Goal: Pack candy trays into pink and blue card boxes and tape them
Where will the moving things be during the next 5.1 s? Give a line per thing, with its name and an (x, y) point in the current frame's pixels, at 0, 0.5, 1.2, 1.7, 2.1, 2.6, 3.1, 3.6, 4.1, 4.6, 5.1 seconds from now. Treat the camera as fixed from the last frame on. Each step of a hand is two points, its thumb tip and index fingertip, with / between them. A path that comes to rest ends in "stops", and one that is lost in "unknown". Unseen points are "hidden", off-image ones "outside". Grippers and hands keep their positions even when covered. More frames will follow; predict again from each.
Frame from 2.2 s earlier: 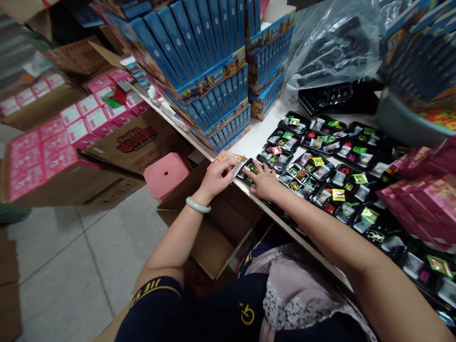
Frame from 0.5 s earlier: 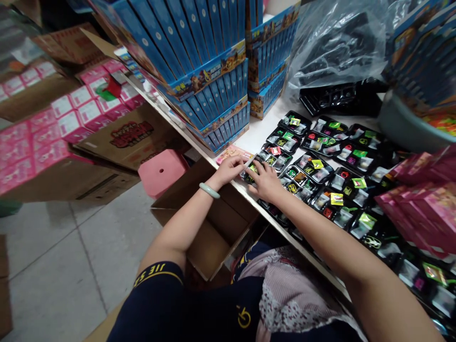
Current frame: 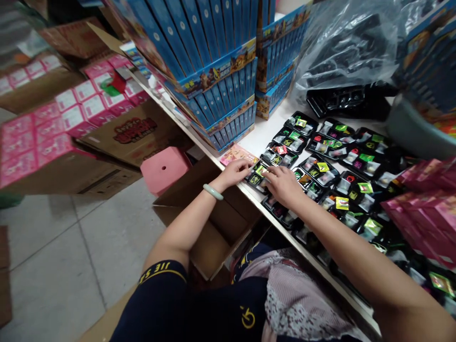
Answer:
pink card box: (238, 158) (245, 162) (247, 157) (258, 164) stops
pink card box: (438, 215) (438, 215) (438, 215) outside outside (258, 143) (251, 164) stops
black candy tray: (279, 210) (279, 210) (279, 210) (279, 210) (279, 210) (278, 202) (278, 201) (277, 199) (275, 197) (272, 196) (266, 186)
left hand: (252, 171)/(249, 174) (260, 176)/(253, 179) (252, 171)/(245, 174) outside outside (259, 161)/(259, 160) (259, 188)/(262, 184) (259, 187)/(261, 185) (256, 185)/(258, 185) (257, 175)/(257, 176) (263, 182)/(255, 183)
right hand: (264, 184)/(260, 176) (264, 184)/(259, 181) (254, 188)/(246, 178) unknown

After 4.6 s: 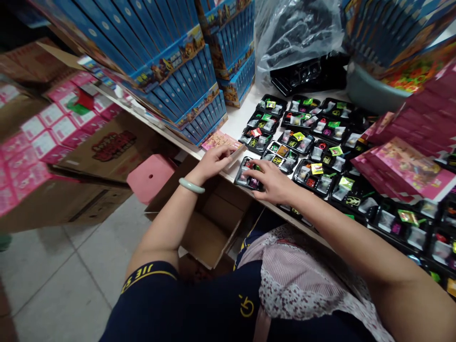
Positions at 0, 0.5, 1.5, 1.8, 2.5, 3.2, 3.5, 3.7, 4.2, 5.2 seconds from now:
pink card box: (222, 146) (221, 147) (222, 147) (219, 146) (214, 139) (221, 142) stops
pink card box: (413, 168) (413, 168) (413, 168) (413, 168) (413, 168) (411, 159) (412, 154) (341, 119) (245, 172) (247, 167)
black candy tray: (250, 175) (244, 168) (247, 167) (247, 165) (231, 148) hidden hidden hidden hidden hidden
black candy tray: (281, 157) (281, 157) (281, 157) (281, 157) (281, 157) (281, 152) (276, 155) (275, 157) (272, 160) (276, 175)
left hand: (231, 159)/(232, 160) (238, 163)/(232, 166) (245, 165)/(237, 168) (246, 163)/(237, 167) (225, 151)/(226, 153) (451, 200)/(453, 190) outside (337, 125)/(342, 121) (262, 190)/(266, 188) (265, 177)/(259, 181)
right hand: (255, 191)/(243, 175) (243, 182)/(237, 166) (253, 164)/(252, 166) (250, 171)/(249, 171) (231, 163)/(222, 157) (288, 162)/(282, 154) (284, 167)/(283, 152) (277, 167)/(277, 147) (271, 173)/(266, 153) (282, 192)/(269, 180)

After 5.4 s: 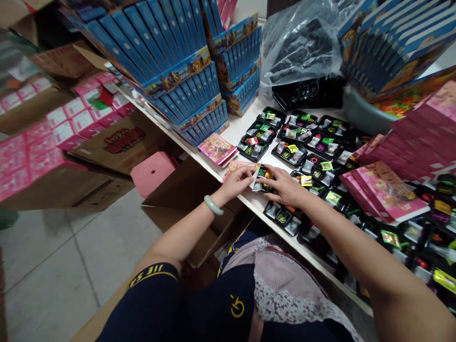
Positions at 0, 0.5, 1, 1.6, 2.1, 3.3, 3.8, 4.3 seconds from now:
pink card box: (240, 172) (240, 173) (240, 174) (241, 172) (241, 171) (244, 171) (246, 172) (256, 172)
black candy tray: (264, 180) (265, 180) (267, 179) (271, 177) stops
left hand: (255, 179)/(249, 182) (258, 182)/(252, 184) (259, 181)/(252, 183) (261, 182)/(258, 182) (262, 180)/(258, 181) (262, 180)/(258, 182) (262, 181)/(263, 182) (267, 178)/(261, 181)
right hand: (266, 195)/(256, 182) (267, 195)/(259, 187) (265, 191)/(259, 186) (265, 185)/(260, 184) (265, 188)/(260, 189) (268, 185)/(266, 185) (278, 184)/(277, 183) (269, 181)/(267, 181)

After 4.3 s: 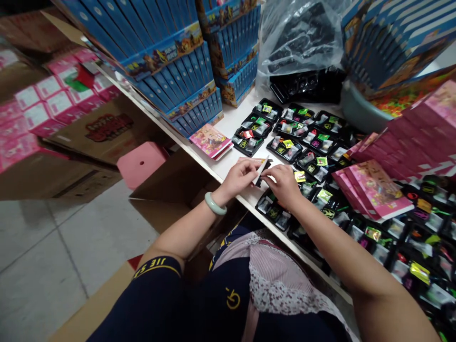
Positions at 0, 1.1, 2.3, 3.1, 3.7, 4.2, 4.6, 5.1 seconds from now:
pink card box: (249, 168) (212, 138) stops
pink card box: (379, 189) (379, 189) (271, 141) (248, 174) (249, 174) (252, 176) (252, 176) (254, 180)
black candy tray: (274, 210) (274, 210) (274, 205) (266, 199) (265, 193) (272, 197) stops
left hand: (260, 175)/(253, 177) (346, 195)/(358, 183) (274, 161)/(277, 162) (256, 187)/(250, 186) (260, 188)/(254, 187) (265, 190)/(263, 191) (264, 191)/(265, 191) (269, 195)/(263, 195)
right hand: (262, 177)/(260, 178) (269, 179)/(265, 168) (280, 223)/(274, 203) (271, 217)/(261, 198) (261, 207)/(258, 194) (272, 213)/(269, 206) (275, 209)/(270, 207) (271, 211)/(269, 211)

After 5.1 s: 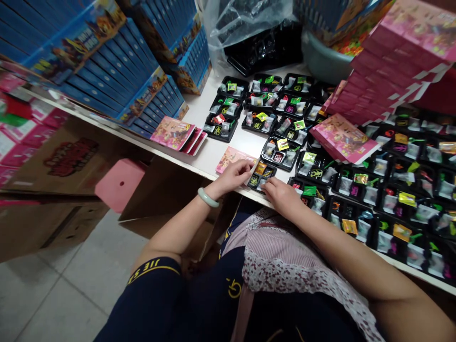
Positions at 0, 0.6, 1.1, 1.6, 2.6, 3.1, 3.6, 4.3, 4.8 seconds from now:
pink card box: (235, 163) (222, 152) (163, 124) (169, 125) stops
pink card box: (346, 139) (346, 139) (346, 139) (342, 130) (226, 158) (229, 156) (231, 159) (241, 161) (161, 119)
black candy tray: (261, 176) (250, 167) hidden hidden hidden hidden hidden hidden hidden
black candy tray: (280, 152) (280, 152) (280, 152) (274, 155) (265, 160) (263, 168) (255, 168) (261, 170) hidden
left hand: (254, 174)/(249, 176) (243, 169)/(239, 175) (178, 135)/(177, 138) (367, 163)/(373, 151) (239, 175)/(244, 176) (238, 163)/(234, 166) (248, 167)/(244, 169) (259, 170)/(254, 174) (173, 131)/(177, 130)
right hand: (262, 189)/(260, 190) (246, 177)/(242, 178) (195, 161)/(186, 157) unknown

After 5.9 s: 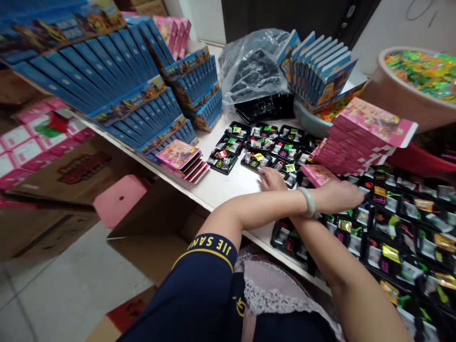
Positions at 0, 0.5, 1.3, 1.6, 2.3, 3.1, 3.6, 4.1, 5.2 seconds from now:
pink card box: (322, 177) (211, 174) (192, 194) (215, 191) (220, 189) (221, 187) (222, 186) (225, 187) (233, 191)
black candy tray: (222, 161) (218, 162) (233, 184) (245, 195) (244, 201) (246, 200) (245, 198) (246, 198) (252, 202)
left hand: (349, 198)/(347, 201) (197, 184)/(197, 181) (183, 204)/(186, 199) (218, 213)/(225, 203) (227, 198)/(224, 200) (234, 198)/(230, 198) (234, 198)/(231, 198) (238, 199)/(236, 200) (249, 203)/(246, 205)
right hand: (261, 180)/(256, 173) (221, 175)/(221, 164) (237, 199)/(239, 184) (243, 212)/(242, 190) (248, 219)/(240, 205) (248, 209)/(245, 204) (242, 204)/(239, 205) (243, 206)/(239, 204) (251, 204)/(250, 206)

